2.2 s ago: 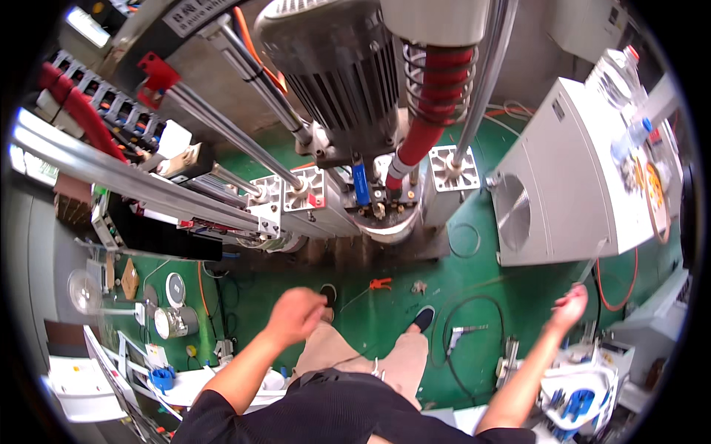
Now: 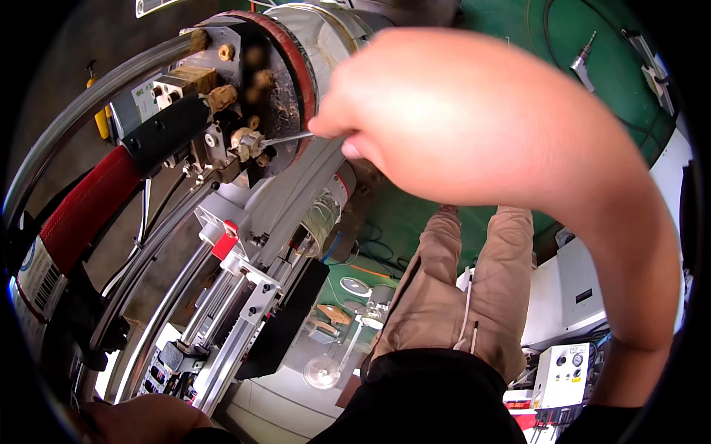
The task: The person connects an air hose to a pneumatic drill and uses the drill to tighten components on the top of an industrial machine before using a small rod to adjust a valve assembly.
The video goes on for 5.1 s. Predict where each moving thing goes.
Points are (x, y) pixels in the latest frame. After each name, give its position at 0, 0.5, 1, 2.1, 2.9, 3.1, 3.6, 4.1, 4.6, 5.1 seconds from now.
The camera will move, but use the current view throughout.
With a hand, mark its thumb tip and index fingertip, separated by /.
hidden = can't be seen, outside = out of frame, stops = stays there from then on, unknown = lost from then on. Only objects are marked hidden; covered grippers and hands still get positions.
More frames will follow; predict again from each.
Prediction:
red-handled screwdriver: (307, 135) (259, 159) (270, 229) (254, 179) (284, 156) (290, 153) (346, 171) (370, 188) (305, 136) (294, 121)
small strip of white glue residue: hidden hidden hidden hidden hidden hidden (263, 166) (278, 159) (283, 160) (276, 142)
right hand: (382, 176)/(335, 147) (359, 190)/(320, 146) (269, 249)/(273, 214) (339, 181)/(318, 154) (368, 154)/(325, 140) (375, 156)/(327, 138) (391, 200)/(372, 162) (410, 219)/(391, 184) (299, 162)/(315, 151) (290, 149)/(295, 151)

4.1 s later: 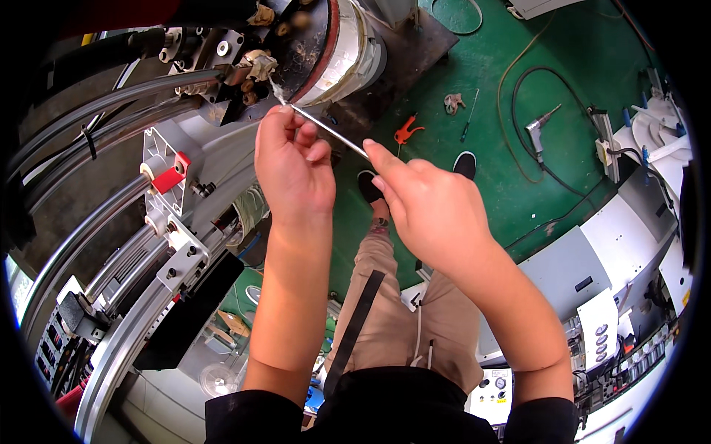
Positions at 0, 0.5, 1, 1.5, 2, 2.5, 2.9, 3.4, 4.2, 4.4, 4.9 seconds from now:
red-handled screwdriver: (355, 149) (317, 79) (308, 66) (414, 146) (448, 172) (394, 186) (334, 134) (330, 140) (340, 96) (328, 119) (307, 166)
small strip of white glue residue: (278, 93) (281, 97) (280, 79) (384, 157) hidden hidden hidden hidden hidden hidden hidden
left hand: (285, 107)/(285, 112) (287, 112)/(286, 114) (279, 109)/(289, 107) (370, 155)/(377, 140) (314, 146)/(330, 140) (322, 186)/(329, 176) unknown
right hand: (387, 188)/(377, 151) (303, 99)/(316, 98) (293, 90)/(291, 96) (387, 159)/(382, 151) (435, 191)/(438, 173) (408, 208)/(406, 167) (363, 180)/(351, 144) (347, 185)/(349, 148) (387, 142)/(371, 131) (409, 109)/(391, 91) (329, 199)/(314, 179)

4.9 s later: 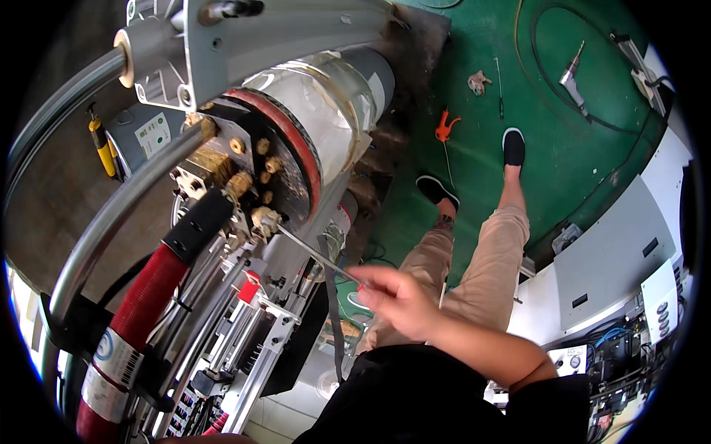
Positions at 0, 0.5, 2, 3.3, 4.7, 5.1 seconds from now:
red-handled screwdriver: (339, 270) (352, 261) (348, 255) (355, 259) (345, 268) (342, 297)
right hand: (360, 295)/(349, 274) (361, 277)/(361, 259) (376, 277)/(365, 257) (384, 290)/(376, 255) (366, 292)/(353, 261) (363, 333)/(340, 282)

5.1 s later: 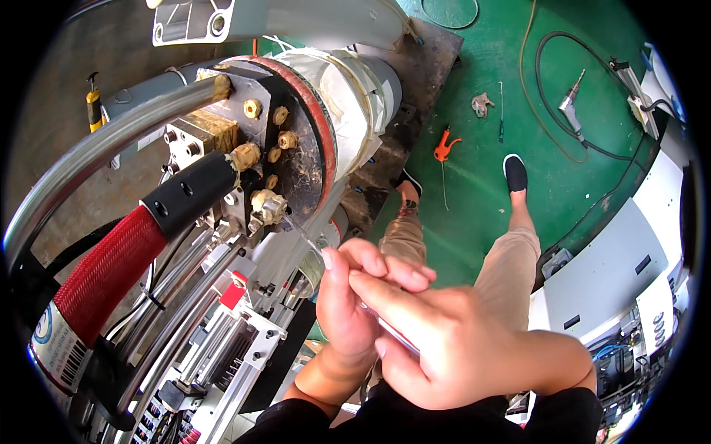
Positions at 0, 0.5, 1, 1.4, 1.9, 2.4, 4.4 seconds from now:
red-handled screwdriver: (361, 302) (299, 232) (352, 309) (306, 277) (356, 262) (388, 252) (298, 310)
left hand: (316, 248)/(368, 265) (307, 215)/(356, 211) (317, 251)/(355, 259) (289, 253)/(373, 247) (290, 264)/(329, 243) (351, 247)/(371, 216) (261, 279)/(295, 253)
right hand: (388, 345)/(363, 280) (404, 287)/(387, 260) (373, 348)/(360, 330) (353, 324)/(343, 313) (282, 301)/(286, 284) (434, 290)/(427, 259) (307, 354)/(296, 340)

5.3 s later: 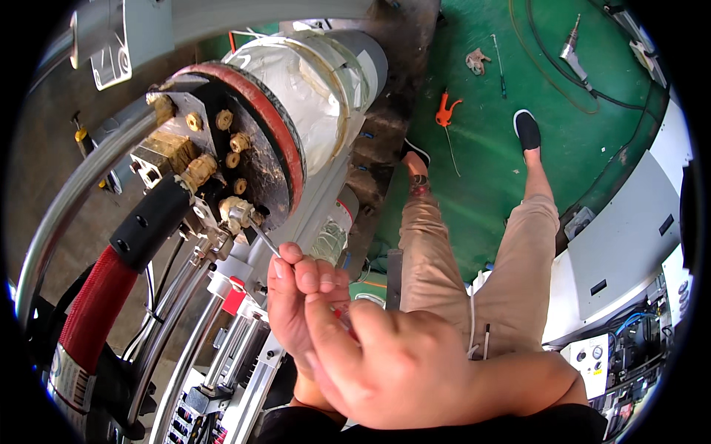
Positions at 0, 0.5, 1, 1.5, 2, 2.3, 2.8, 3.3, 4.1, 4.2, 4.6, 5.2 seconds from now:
red-handled screwdriver: (291, 266) (276, 328) (261, 339) (286, 326) (357, 237) (343, 242) (294, 318) (275, 319) (307, 292) (306, 288) (265, 280) (340, 280)
left hand: (270, 263)/(289, 251) (243, 276)/(258, 259) (259, 284)/(284, 251) (236, 334)/(265, 282) (313, 238)/(321, 223) (298, 243)/(312, 229) (257, 273)/(277, 273) (242, 335)/(262, 296) (291, 295)/(302, 266) (288, 277)/(308, 258) (264, 283)/(278, 275) (323, 264)/(338, 249)
right hand: (331, 356)/(315, 297) (308, 386)/(278, 340) (287, 382)/(290, 373) (305, 380)/(286, 349) (401, 268)/(370, 230) (378, 263)/(356, 235) (311, 350)/(292, 327) (267, 342)/(254, 331) (312, 313)/(308, 303) (314, 311)/(303, 305) (269, 316)/(251, 314) (347, 304)/(336, 272)

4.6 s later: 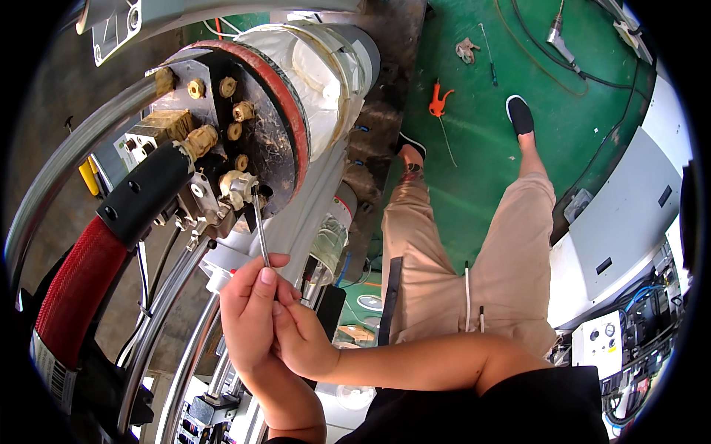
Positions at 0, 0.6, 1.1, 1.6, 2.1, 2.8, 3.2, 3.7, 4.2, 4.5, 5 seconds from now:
red-handled screwdriver: (268, 266) (352, 258) (352, 233) (332, 234) (359, 233) (373, 242) (349, 231) (340, 248) (352, 252) (345, 285) (295, 307)
left hand: (268, 266)/(282, 259) (333, 239)/(348, 225) (312, 231)/(325, 216) (298, 243)/(329, 224) (333, 234)/(373, 228) (353, 254)/(417, 225) (339, 240)/(402, 228) (328, 246)/(390, 247) (313, 242)/(347, 222) (300, 262)/(342, 236) (280, 313)/(289, 279)
right hand: (274, 308)/(254, 307) (361, 286)/(346, 252) (397, 267)/(372, 228) (399, 261)/(372, 239) (390, 260)/(377, 229) (400, 252)/(388, 244) (383, 248)/(387, 246) (382, 263)/(385, 253) (377, 248)/(373, 283) (374, 286)/(360, 326) (314, 329)/(302, 366)

